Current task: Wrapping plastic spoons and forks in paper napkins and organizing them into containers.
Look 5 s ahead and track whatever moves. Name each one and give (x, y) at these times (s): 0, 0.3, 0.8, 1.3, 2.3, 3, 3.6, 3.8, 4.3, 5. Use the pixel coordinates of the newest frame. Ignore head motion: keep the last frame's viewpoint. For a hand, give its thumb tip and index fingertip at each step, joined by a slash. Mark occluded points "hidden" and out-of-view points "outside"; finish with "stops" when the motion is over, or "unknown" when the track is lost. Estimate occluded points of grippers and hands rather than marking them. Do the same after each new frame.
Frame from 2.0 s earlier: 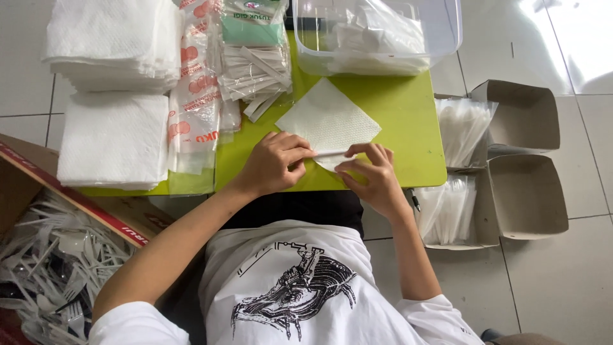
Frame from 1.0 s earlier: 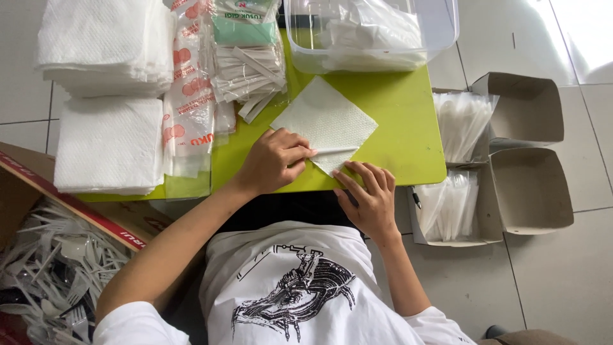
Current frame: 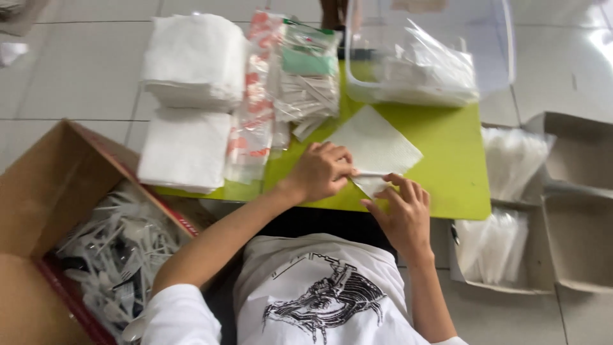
left hand: (345, 178)/(350, 176) (341, 180)/(354, 179) (335, 176)/(353, 177) (335, 174)/(353, 175) (332, 171)/(357, 171) (336, 174)/(354, 172) (331, 186)/(333, 175) (332, 177)/(333, 164) (331, 176)/(331, 166) (325, 160)/(318, 157)
right hand: (362, 203)/(376, 196) (360, 197)/(379, 189) (385, 192)/(388, 181) (369, 195)/(397, 164) (383, 171)/(375, 146) (383, 181)/(376, 170) (376, 187)/(375, 176) (382, 183)/(375, 173) (381, 185)/(373, 169) (386, 177)/(379, 170)

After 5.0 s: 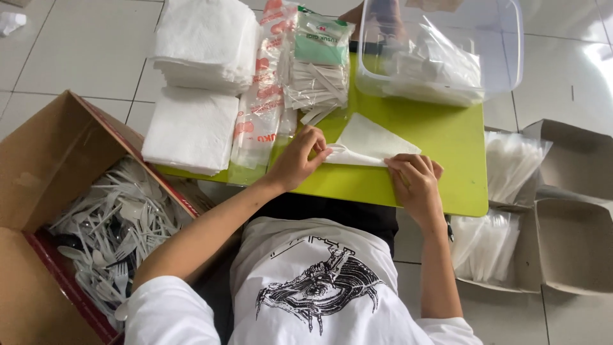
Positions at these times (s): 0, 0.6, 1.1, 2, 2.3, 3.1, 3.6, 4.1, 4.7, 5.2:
white paper napkin with plastic cutlery: (369, 147) (366, 143) (368, 146) (366, 144) (360, 147) (357, 159) (349, 158) (347, 153) (326, 136) (303, 126)
left hand: (329, 151)/(322, 148) (323, 154)/(329, 148) (328, 148)/(329, 145) (325, 146)/(329, 138) (325, 145)/(330, 142) (313, 162)/(320, 158) (308, 157)/(311, 149) (313, 162)/(312, 145) (285, 132)/(285, 118) (268, 119)/(265, 115)
right hand: (390, 170)/(383, 163) (396, 168)/(385, 156) (396, 167)/(391, 161) (391, 165)/(389, 150) (391, 166)/(389, 146) (391, 165)/(389, 159) (385, 167)/(384, 154) (378, 165)/(380, 155) (365, 146)/(357, 142) (342, 132)/(339, 122)

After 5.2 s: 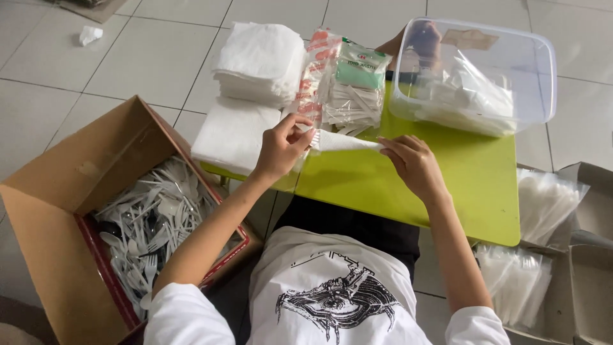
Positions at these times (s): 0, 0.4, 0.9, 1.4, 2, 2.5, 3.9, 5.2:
white paper napkin with plastic cutlery: (345, 143) (345, 144) (347, 145) (352, 140) (385, 147) (384, 164) (395, 136) (455, 144)
clear plastic sleeve: hidden hidden hidden hidden (287, 162) (296, 165) (322, 200) (367, 192)
left hand: (315, 133)/(312, 129) (310, 135)/(311, 127) (314, 138)/(314, 134) (318, 136)/(318, 135) (283, 198)/(280, 165) (303, 203)/(291, 150) (324, 230)/(332, 218) (383, 173)/(380, 154)
right hand: (381, 151)/(378, 143) (383, 151)/(379, 141) (381, 150)/(377, 143) (391, 142)/(385, 136) (350, 166)/(351, 164) (353, 175)/(356, 170) (358, 177)/(360, 166) (391, 164)/(397, 156)

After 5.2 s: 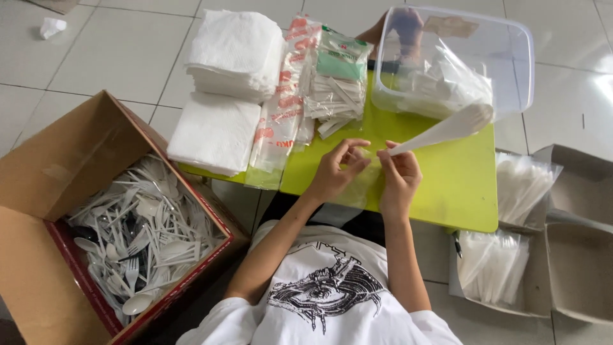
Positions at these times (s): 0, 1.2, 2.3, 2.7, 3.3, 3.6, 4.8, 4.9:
white paper napkin with plastic cutlery: (443, 130) (460, 162) (460, 160) (442, 143) (444, 151) (441, 149) (422, 138) (418, 147)
left hand: (371, 163)/(368, 143) (370, 165)/(370, 153) (367, 167)/(369, 167) (364, 165)/(368, 173) (368, 172)/(368, 177) (368, 165)/(359, 146) (365, 166)/(366, 161) (363, 164)/(366, 161)
right hand: (380, 153)/(385, 144) (391, 156)/(397, 151) (383, 166)/(391, 163) (374, 161)/(379, 157) (374, 161)/(378, 155) (372, 161)/(378, 156) (364, 162)/(372, 164) (367, 164)/(378, 169)

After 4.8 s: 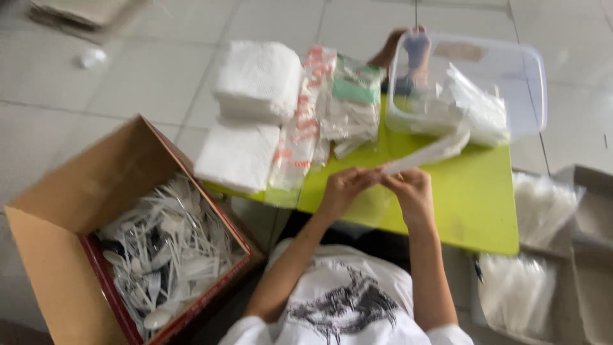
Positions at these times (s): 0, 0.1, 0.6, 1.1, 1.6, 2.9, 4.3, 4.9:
white paper napkin with plastic cutlery: (429, 153) (425, 161) (417, 146) (418, 149) (396, 139) (356, 193) (463, 69) (458, 76)
clear plastic sleeve: (372, 201) (368, 200) (365, 191) (362, 201) (363, 202) (363, 205) (462, 71) (458, 77)
left hand: (373, 181)/(375, 176) (372, 179)/(375, 175) (364, 170)/(365, 164) (364, 172)/(365, 169) (365, 176)/(366, 171) (362, 171)/(362, 174) (445, 48)/(440, 44) (459, 52)/(444, 40)
right hand: (372, 177)/(381, 178) (376, 179)/(387, 184) (478, 153)/(481, 123) (451, 134)/(450, 126) (428, 120)/(425, 112) (362, 158)/(361, 156) (501, 59)/(504, 48) (496, 71)/(484, 60)

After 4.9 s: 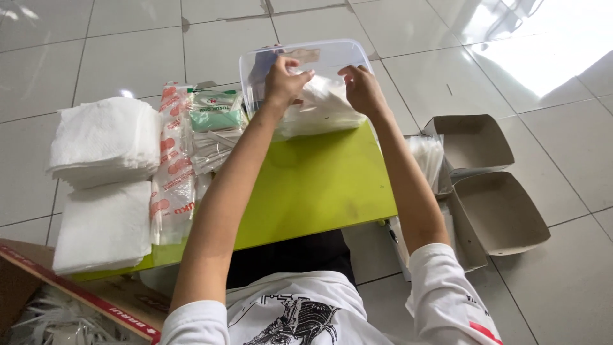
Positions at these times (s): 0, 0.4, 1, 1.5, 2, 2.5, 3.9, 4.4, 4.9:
clear plastic container: (308, 88) (308, 88) (299, 97) stops
white plastic fork: hidden hidden hidden hidden hidden hidden (21, 323) outside (57, 335)
left hand: (312, 75)/(298, 66) (298, 95)/(306, 88) (96, 217)/(96, 209) outside outside outside outside outside outside
right hand: (351, 81)/(340, 74) (347, 103)/(339, 84) (353, 69)/(345, 45) (36, 276)/(10, 278) (97, 317)/(86, 319) (92, 315)/(83, 319) (30, 291)/(23, 296) (40, 310)/(48, 303) (83, 303)/(76, 307)

